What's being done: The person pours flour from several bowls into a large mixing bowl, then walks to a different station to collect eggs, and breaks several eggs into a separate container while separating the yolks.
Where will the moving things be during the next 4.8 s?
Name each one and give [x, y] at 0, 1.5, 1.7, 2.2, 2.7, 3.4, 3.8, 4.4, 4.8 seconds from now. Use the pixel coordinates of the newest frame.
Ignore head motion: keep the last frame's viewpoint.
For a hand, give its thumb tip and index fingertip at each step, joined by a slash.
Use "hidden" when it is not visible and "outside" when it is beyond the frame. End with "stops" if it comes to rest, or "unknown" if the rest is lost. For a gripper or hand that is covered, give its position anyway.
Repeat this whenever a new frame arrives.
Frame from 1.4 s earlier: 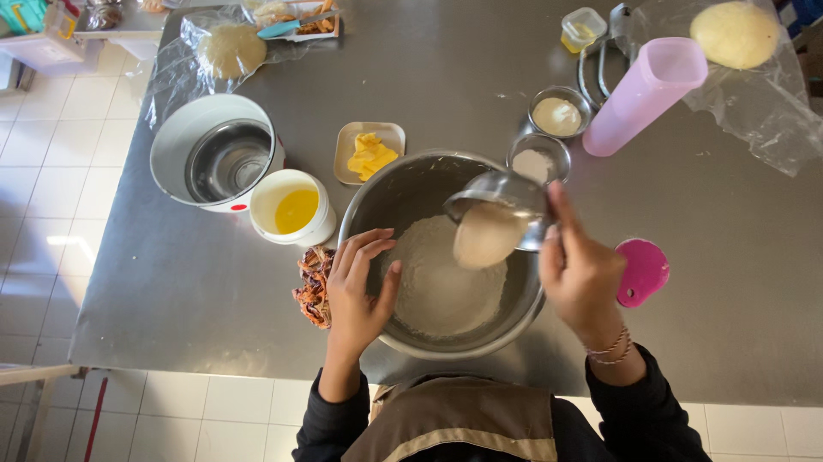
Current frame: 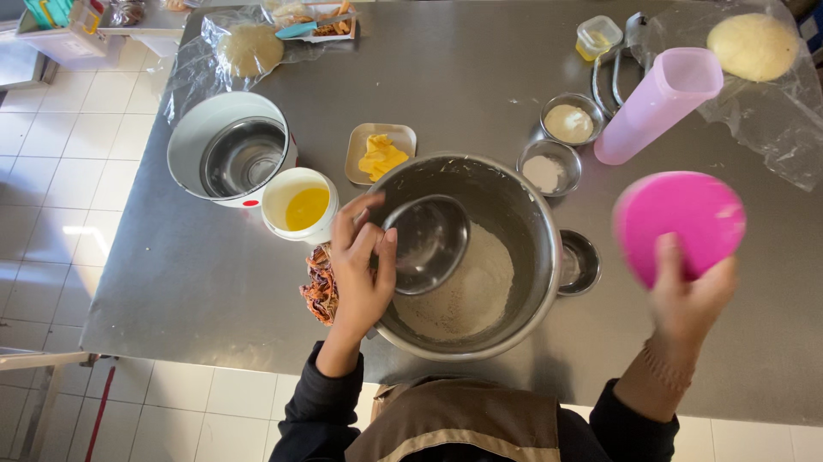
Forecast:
small steel bowl: [424, 244] [467, 226] [477, 219] [454, 269] [591, 257] stops
small steel bowl: [549, 168] [549, 168] [549, 168] [549, 168] [549, 168] [549, 168] [549, 168] [607, 168] [505, 207]
pink dough scraper: [679, 227] [458, 246] [497, 239] [603, 222] [688, 236] [661, 262] [667, 228] [677, 170] [577, 200]
left hand: [387, 223]/[380, 245] [449, 223]/[421, 236] [453, 236]/[422, 246] [422, 312]/[399, 306] [555, 285]/[507, 277] [397, 216]/[390, 205] [400, 219]/[391, 207] [401, 218]/[392, 205] [437, 251]/[428, 214]
right hand: [655, 246]/[681, 231] [472, 252]/[459, 239] [470, 256]/[455, 244] [606, 237]/[583, 223] [648, 263]/[649, 243] [650, 250]/[653, 263] [574, 179]/[591, 195] [635, 188]/[638, 193] [556, 215]/[567, 215]

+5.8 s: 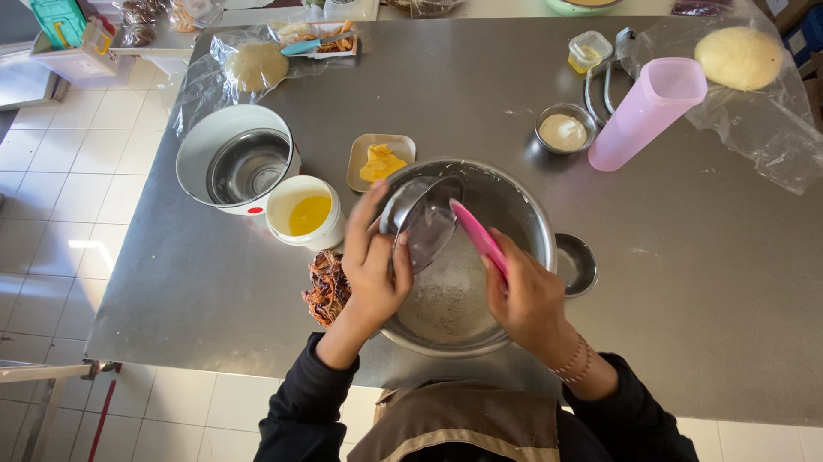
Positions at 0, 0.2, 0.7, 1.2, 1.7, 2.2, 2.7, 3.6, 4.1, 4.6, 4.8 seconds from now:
small steel bowl: [424, 225] [439, 219] [433, 230] [442, 225] [461, 213] [471, 215] [483, 225] [452, 209] [492, 213] [433, 189] [443, 194]
pink dough scraper: [480, 236] [447, 210] [466, 221] [456, 205] [470, 238] [465, 254] [442, 264] [473, 212] [462, 237] [440, 263] [460, 238]
left hand: [399, 233]/[391, 245] [405, 229]/[396, 248] [392, 219]/[390, 236] [398, 216]/[398, 224] [442, 252]/[413, 263] [431, 249]/[409, 260] [453, 245]/[415, 253] [426, 192]/[412, 213] [460, 224]/[436, 239] [387, 224]/[378, 232] [396, 230]/[383, 239]
right hand: [492, 263]/[494, 238] [470, 241]/[459, 213] [468, 242]/[469, 211] [494, 234]/[471, 198] [500, 259]/[474, 232] [478, 256]/[467, 241] [473, 270]/[445, 261] [481, 239]/[458, 213] [486, 264]/[464, 256] [473, 283]/[464, 255] [474, 282]/[474, 249]

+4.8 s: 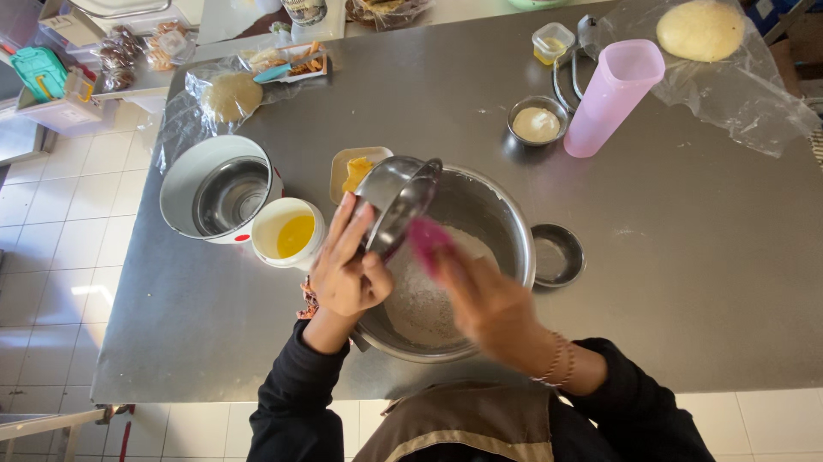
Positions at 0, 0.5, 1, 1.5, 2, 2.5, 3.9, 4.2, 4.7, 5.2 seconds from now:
small steel bowl: [399, 205] [493, 250] [557, 244] [550, 255] stops
small steel bowl: [538, 122] [538, 122] [538, 122] [538, 122] [528, 113] [449, 167] [373, 211] [390, 208] [397, 212] [407, 226]
pink dough scraper: [432, 244] [536, 227] [600, 230] [557, 186] [545, 155] [533, 230] [462, 216] [415, 190] [403, 219] [421, 237]
left hand: [363, 245]/[354, 255] [446, 290]/[429, 281] [396, 247]/[383, 230] [376, 250]/[367, 230] [366, 253]/[362, 235] [376, 248]/[367, 224] [374, 212]/[371, 225] [383, 226]/[376, 245] [363, 216]/[356, 236] [382, 213]/[368, 232]
right hand: [453, 285]/[446, 253] [547, 247]/[545, 228] [579, 244]/[604, 259] [563, 179]/[562, 163] [549, 134]/[539, 139] [512, 155]/[534, 173] [467, 228]/[478, 200] [420, 226]/[416, 189] [425, 240]/[399, 219] [439, 257]/[409, 252]

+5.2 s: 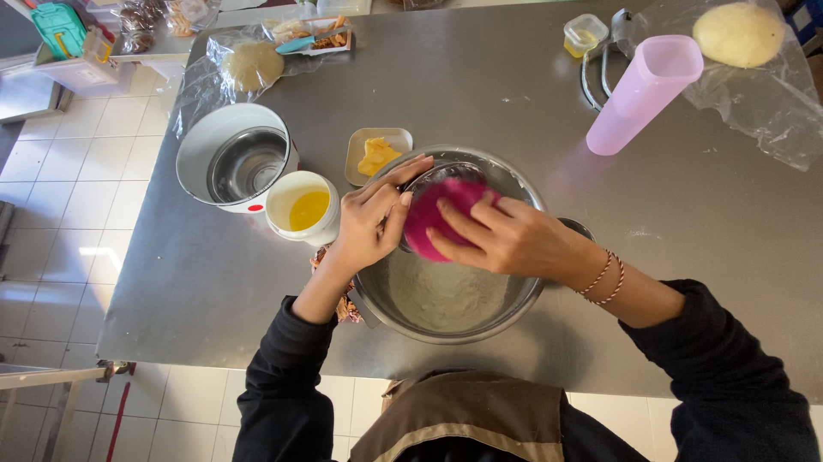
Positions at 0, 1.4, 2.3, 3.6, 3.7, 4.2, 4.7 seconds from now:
small steel bowl: [441, 199] [436, 172] [434, 161] [446, 188] [446, 188] [444, 195] [460, 195]
pink dough scraper: [444, 218] [482, 196] [455, 200] [433, 170] [428, 184] [426, 189] [449, 213]
left hand: [408, 189]/[392, 207] [400, 198]/[386, 219] [413, 214]/[400, 224] [400, 174]/[385, 194] [407, 175]/[391, 196] [413, 180]/[400, 197] [436, 202]/[414, 214]
right hand: [460, 240]/[431, 232] [479, 221]/[474, 198] [462, 195]/[454, 176] [485, 182]/[453, 163] [474, 187]/[445, 176] [458, 198]/[440, 189] [451, 228]/[444, 220]

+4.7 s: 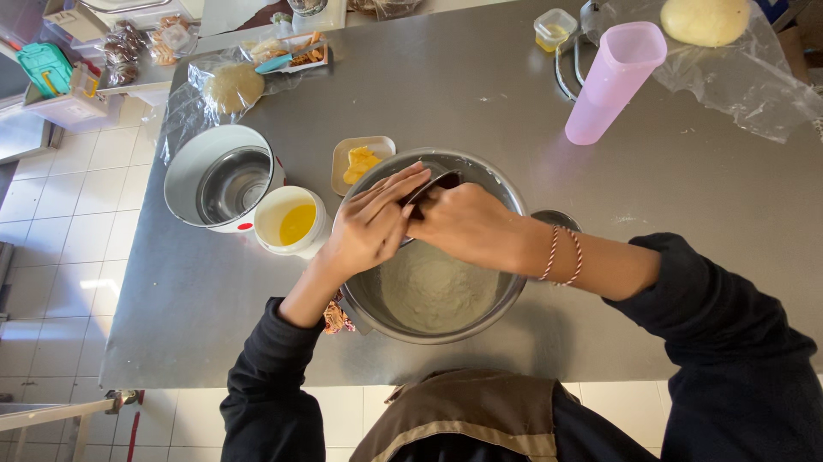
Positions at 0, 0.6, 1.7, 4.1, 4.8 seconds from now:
small steel bowl: [428, 195] [427, 204] [417, 175] [576, 14] [576, 14]
pink dough scraper: [425, 214] [453, 239] hidden outside outside
left hand: [410, 204]/[391, 218] [403, 252]/[383, 257] [404, 221]/[396, 232] [816, 294]/[786, 269] outside
right hand: [431, 228]/[423, 221] [457, 253]/[445, 243] [437, 230]/[426, 207] outside outside

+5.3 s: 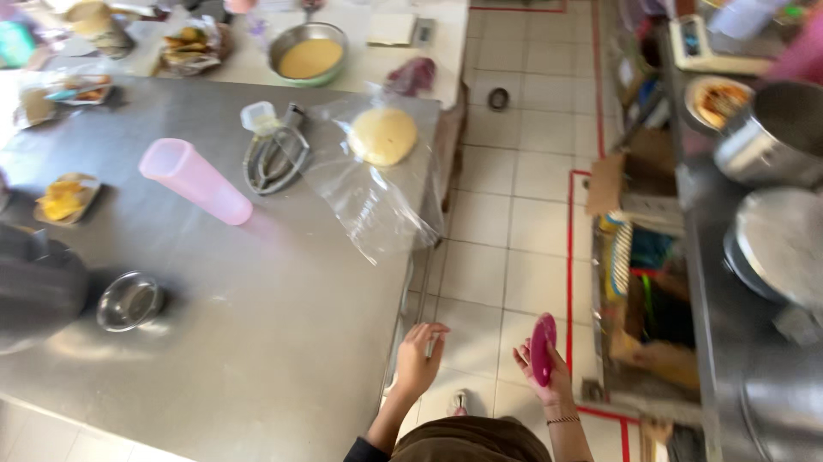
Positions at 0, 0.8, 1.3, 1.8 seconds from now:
pink dough scraper: [543, 349] [573, 114] [588, 47] [585, 91]
left hand: [440, 331]/[443, 327] [529, 87]/[530, 87] [521, 34]/[520, 34] [512, 80]/[509, 80]
right hand: [549, 337]/[532, 335] [580, 107]/[569, 109] [592, 43]/[585, 48] [592, 82]/[587, 88]

